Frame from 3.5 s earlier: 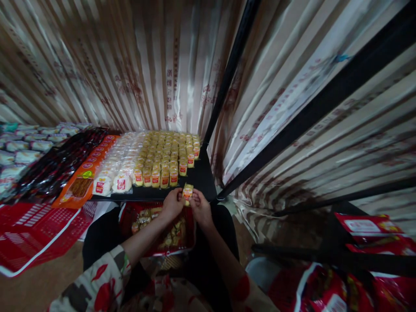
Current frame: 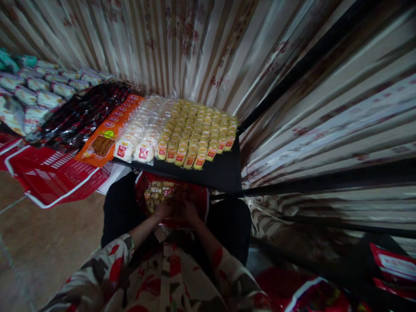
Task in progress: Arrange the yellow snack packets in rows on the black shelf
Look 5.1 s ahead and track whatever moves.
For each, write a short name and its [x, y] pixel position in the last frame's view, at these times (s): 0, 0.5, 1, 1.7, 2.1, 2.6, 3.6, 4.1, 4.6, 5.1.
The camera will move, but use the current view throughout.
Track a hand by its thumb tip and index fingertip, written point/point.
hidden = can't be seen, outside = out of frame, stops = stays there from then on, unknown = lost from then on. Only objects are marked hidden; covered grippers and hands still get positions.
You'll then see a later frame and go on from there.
yellow snack packet with red label: hidden hidden hidden [188, 194] [209, 188] [229, 160] [221, 149] stops
left hand: [172, 206]/[174, 206] [175, 200]/[178, 198] [179, 194]/[180, 191] [180, 198]/[184, 197] [202, 195]/[207, 187] [229, 170]/[228, 160] [224, 164]/[223, 156] [224, 168]/[225, 161] [198, 188]/[204, 186] [171, 207]/[172, 206]
right hand: [182, 203]/[178, 199] [180, 197]/[178, 195] [184, 195]/[180, 192] [192, 200]/[192, 194] [215, 191]/[214, 183] [231, 164]/[233, 158] [222, 154]/[224, 151] [225, 159]/[226, 151] [206, 187]/[201, 180] [183, 207]/[181, 202]

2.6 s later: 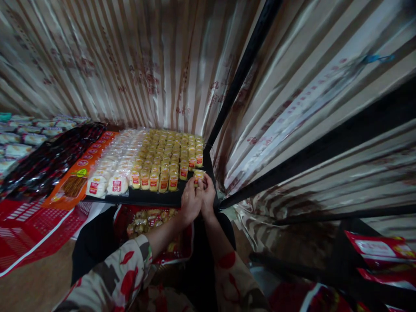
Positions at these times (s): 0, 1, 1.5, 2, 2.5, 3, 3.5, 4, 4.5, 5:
yellow snack packet with red label: [199, 177] [193, 167] stops
yellow snack packet with red label: hidden hidden hidden hidden hidden hidden [164, 224] [172, 218] [197, 194] [206, 170]
left hand: [198, 186]/[197, 177] [196, 181]/[195, 173] [196, 185]/[196, 178] [174, 210]/[180, 207] [156, 237]/[157, 236] [159, 234]/[161, 232] [161, 233]/[164, 225] [167, 228]/[169, 224] [187, 205]/[187, 196] [202, 182]/[202, 175]
right hand: [201, 180]/[203, 173] [194, 171]/[196, 169] [196, 176]/[196, 168] [181, 207]/[177, 201] [168, 235]/[166, 230] [163, 233]/[160, 225] [165, 222]/[166, 217] [173, 226]/[174, 220] [197, 202]/[202, 191] [206, 175]/[211, 169]

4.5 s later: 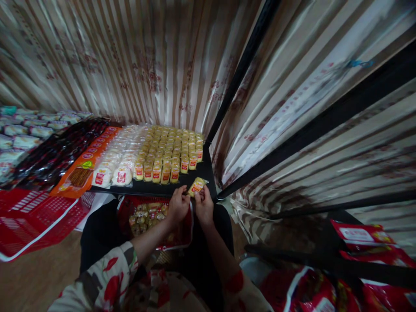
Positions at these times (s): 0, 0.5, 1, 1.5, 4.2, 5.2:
yellow snack packet with red label: [197, 186] [205, 164] [201, 159] stops
yellow snack packet with red label: hidden hidden hidden hidden [165, 212] [188, 189]
left hand: [188, 196]/[188, 187] [202, 175]/[201, 169] [202, 171]/[202, 166] [200, 171]/[202, 166] unknown
right hand: [197, 193]/[201, 183] [206, 169]/[210, 164] [203, 163]/[205, 156] [202, 165]/[203, 158] [171, 219]/[171, 216] [188, 196]/[189, 187]

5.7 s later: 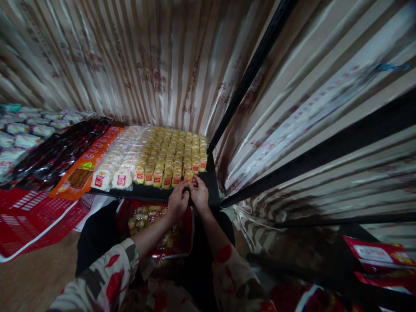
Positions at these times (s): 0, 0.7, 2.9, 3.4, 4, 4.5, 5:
yellow snack packet with red label: hidden hidden hidden hidden [179, 216] [193, 198] [198, 177]
right hand: [190, 182]/[192, 175] [188, 179]/[190, 172] [169, 220]/[165, 218] [171, 219]/[170, 216] [182, 224]/[180, 215] [196, 205]/[197, 194] [202, 181]/[206, 172]

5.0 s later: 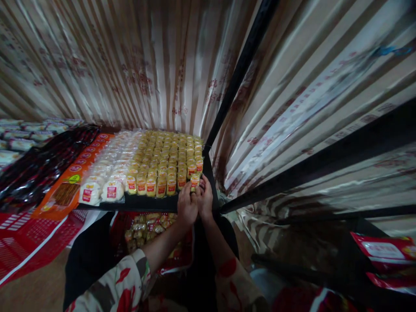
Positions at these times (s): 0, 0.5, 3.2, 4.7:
yellow snack packet with red label: hidden hidden [167, 230] [202, 184]
right hand: [198, 186]/[203, 176] [195, 182]/[195, 174] [170, 238]/[167, 236] [205, 186]/[208, 180]

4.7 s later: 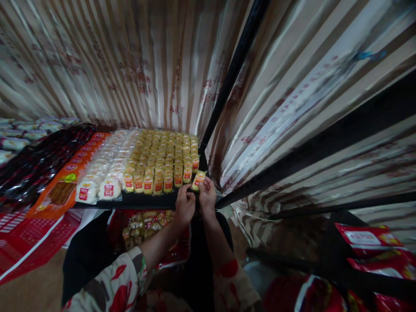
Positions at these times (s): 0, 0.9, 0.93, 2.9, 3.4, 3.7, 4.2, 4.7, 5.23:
yellow snack packet with red label: [198, 181] [197, 171] stops
yellow snack packet with red label: hidden hidden hidden hidden hidden [153, 235] [161, 226] [173, 211] [185, 198]
left hand: [192, 195]/[192, 185] [192, 186]/[195, 180] [192, 186]/[195, 180] unknown
right hand: [201, 183]/[203, 177] [197, 173]/[199, 168] [197, 173]/[200, 168] [153, 241]/[151, 239] [154, 239]/[154, 241] [157, 230]/[157, 231] [166, 226]/[165, 223] [179, 216]/[180, 209] [189, 203]/[190, 199]

